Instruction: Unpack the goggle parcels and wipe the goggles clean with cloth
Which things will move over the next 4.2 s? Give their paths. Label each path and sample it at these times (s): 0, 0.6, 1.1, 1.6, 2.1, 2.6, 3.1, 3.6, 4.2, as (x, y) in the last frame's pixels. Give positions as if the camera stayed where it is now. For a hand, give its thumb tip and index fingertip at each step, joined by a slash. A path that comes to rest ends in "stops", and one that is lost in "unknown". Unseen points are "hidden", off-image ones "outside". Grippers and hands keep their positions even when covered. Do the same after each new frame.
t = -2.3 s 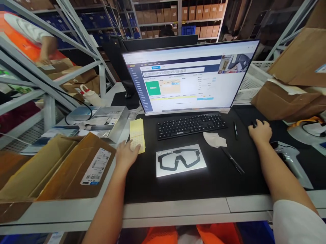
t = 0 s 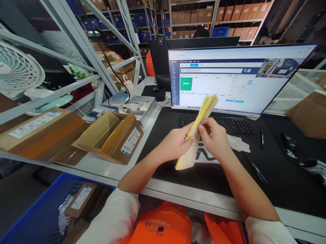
white goggle product box: (206, 156) (206, 156) (206, 156) (203, 153) (230, 147) (203, 153) (210, 147) (198, 145) (197, 143)
stack of yellow label sheets: (196, 132) (193, 126) (164, 130) stops
left hand: (194, 138)/(201, 124) (187, 127)/(190, 117) (171, 125)/(167, 121) (186, 167)/(183, 135) (233, 160)/(233, 137) (183, 164)/(188, 138) (205, 164)/(206, 130) (193, 162)/(183, 132) (195, 162)/(184, 131)
right hand: (200, 126)/(201, 129) (204, 122)/(204, 124) (250, 112)/(246, 113) (273, 110)/(267, 109) (293, 111)/(289, 111) (296, 109)/(291, 110) (280, 109)/(276, 110) (211, 135)/(209, 137) (206, 154)/(201, 137)

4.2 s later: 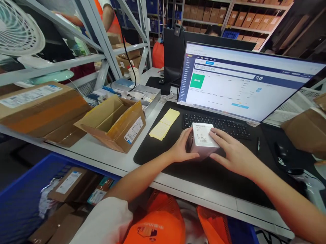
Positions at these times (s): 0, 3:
open cardboard box: (113, 123) (126, 123)
left hand: (199, 158)/(192, 127) (155, 157)/(147, 145)

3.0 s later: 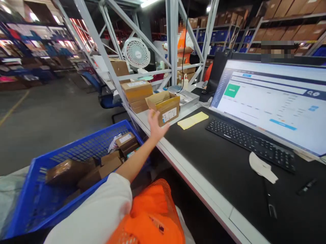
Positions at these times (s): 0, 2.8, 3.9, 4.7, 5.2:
left hand: (170, 124)/(169, 118) (135, 130)/(137, 128) (157, 127)/(160, 124) (190, 125)/(187, 116) (189, 122)/(185, 121)

